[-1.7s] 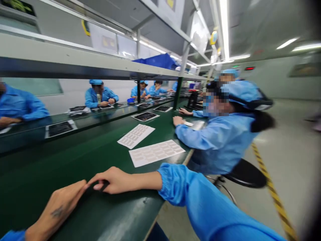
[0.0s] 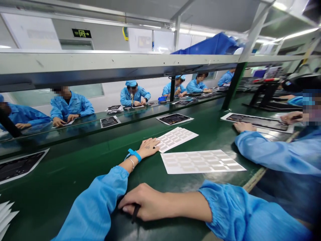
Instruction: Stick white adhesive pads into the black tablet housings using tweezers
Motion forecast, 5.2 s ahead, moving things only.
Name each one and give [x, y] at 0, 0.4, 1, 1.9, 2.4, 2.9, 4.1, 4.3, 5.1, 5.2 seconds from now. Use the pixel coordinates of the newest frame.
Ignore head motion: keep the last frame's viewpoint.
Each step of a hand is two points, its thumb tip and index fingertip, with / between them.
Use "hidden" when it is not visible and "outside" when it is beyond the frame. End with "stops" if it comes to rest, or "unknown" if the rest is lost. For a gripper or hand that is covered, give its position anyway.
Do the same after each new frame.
black tablet housing on white liner: [175, 119] [175, 119] [168, 121] [119, 162] [135, 226] [139, 231] [139, 231] [139, 231] [138, 218] [138, 218]
black tweezers: [135, 212] [136, 203] [156, 124] [144, 165] [196, 150] [180, 155] [178, 146] [175, 145] [133, 160] [133, 160]
white adhesive pad: hidden hidden hidden hidden hidden hidden [173, 157] [167, 155] [129, 174] [130, 174]
left hand: [159, 147]/[160, 141] [153, 149]/[152, 140] [133, 187]/[139, 174] [124, 174]/[128, 171] outside [171, 182]/[177, 173] [171, 182]/[178, 173] [147, 166]/[152, 157] [115, 184]/[124, 180] [114, 184]/[124, 180]
right hand: [126, 211]/[117, 212] [126, 208]/[122, 207] [156, 126]/[157, 123] [141, 165]/[139, 167] [189, 143]/[187, 152] [175, 152]/[177, 157] [172, 145]/[176, 150] [169, 142]/[171, 146] [127, 158]/[134, 165] [127, 158]/[135, 165]

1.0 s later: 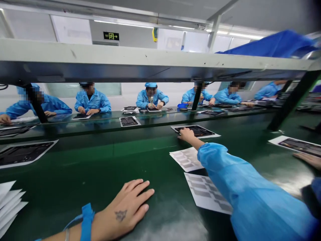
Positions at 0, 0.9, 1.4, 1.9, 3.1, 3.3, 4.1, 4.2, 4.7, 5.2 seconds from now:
black tablet housing on white liner: [196, 132] [138, 175] outside outside outside outside outside stops
black tweezers: [177, 132] [167, 185] [254, 186] [217, 181] [219, 170] [219, 170] [151, 172] stops
white adhesive pad: hidden hidden hidden hidden [208, 184] [203, 180] [144, 189] stops
left hand: [147, 207]/[156, 192] [141, 190]/[144, 185] outside [200, 216]/[208, 204] [200, 216]/[209, 204] [169, 186]/[175, 174] [125, 195]/[136, 194] stops
right hand: [177, 135]/[178, 131] [164, 185]/[160, 185] [244, 173]/[232, 182] [211, 176]/[210, 182] [210, 167]/[211, 174] [212, 165]/[209, 168] [144, 169]/[151, 178] stops

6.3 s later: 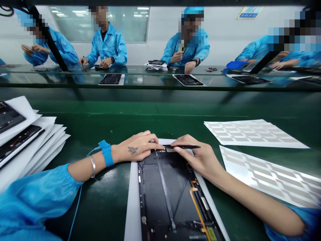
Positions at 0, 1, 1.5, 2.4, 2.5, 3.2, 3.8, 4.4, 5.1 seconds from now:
black tablet housing on white liner: [172, 194] [172, 194] [170, 195] [174, 199] [173, 199] [173, 195] [173, 197] [174, 198] [164, 173]
black tweezers: [184, 147] [202, 140] [208, 135] [175, 146] [175, 145] [187, 151] [177, 154] [178, 153] [215, 131]
white adhesive pad: [171, 150] [175, 149] [174, 149] [173, 149] [173, 149] [173, 150] [171, 149] [172, 149] [173, 135]
left hand: [150, 148]/[163, 149] [156, 150]/[170, 152] [163, 149]/[180, 149] [153, 150]/[162, 151] [154, 150]/[162, 151] [155, 149]/[162, 150] [154, 147]/[162, 151] [153, 146]/[162, 149] [155, 127]/[152, 131]
right hand: [176, 147]/[172, 147] [193, 137]/[193, 143] [197, 135]/[191, 138] [181, 147]/[179, 151] [182, 144]/[181, 149] [186, 151]/[177, 152] [176, 153]/[165, 152] [176, 152]/[165, 149] [208, 125]/[197, 128]

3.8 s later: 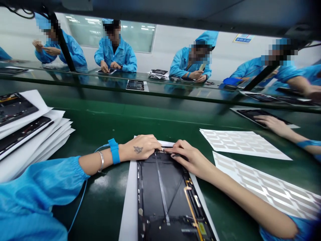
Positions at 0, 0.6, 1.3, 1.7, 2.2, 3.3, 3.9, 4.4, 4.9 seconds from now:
black tablet housing on white liner: [168, 195] [170, 198] [173, 183] [145, 98] [117, 97] stops
black tablet housing on white liner: [261, 117] [261, 117] [261, 117] [261, 117] [261, 117] [261, 117] [238, 110] [186, 116] [164, 188]
black tweezers: [175, 155] [175, 154] [210, 136] [211, 133] hidden hidden hidden hidden outside
white adhesive pad: [169, 151] [170, 151] [172, 138] hidden hidden hidden hidden hidden hidden
left hand: [153, 147]/[161, 151] [152, 146]/[161, 150] [155, 129]/[152, 132] [128, 90]/[124, 87] [169, 150]/[172, 138] [172, 150]/[176, 142] [172, 151]/[178, 144] [170, 132]/[177, 124] outside
right hand: [173, 154]/[164, 152] [174, 153]/[163, 150] [204, 130]/[194, 132] [206, 128]/[196, 131] [190, 138]/[184, 136] [198, 127]/[194, 128] [220, 116]/[223, 112] [195, 131]/[188, 131] outside/[272, 159]

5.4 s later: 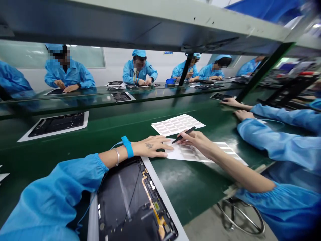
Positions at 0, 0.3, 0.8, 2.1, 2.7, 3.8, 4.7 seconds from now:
black tablet housing on white liner: [129, 203] [129, 203] [129, 203] [140, 195] [139, 196] [140, 195] [138, 197]
black tweezers: [184, 135] [181, 134] [179, 134] [133, 141] stops
left hand: [167, 156]/[173, 150] [167, 155]/[174, 152] [167, 155]/[174, 152] [111, 160]/[119, 159] [111, 159]/[120, 158] [111, 160]/[120, 158] [111, 159]/[123, 156]
right hand: [179, 133]/[178, 137] [175, 132]/[176, 138] [173, 131]/[175, 138] [128, 140]/[134, 147] stops

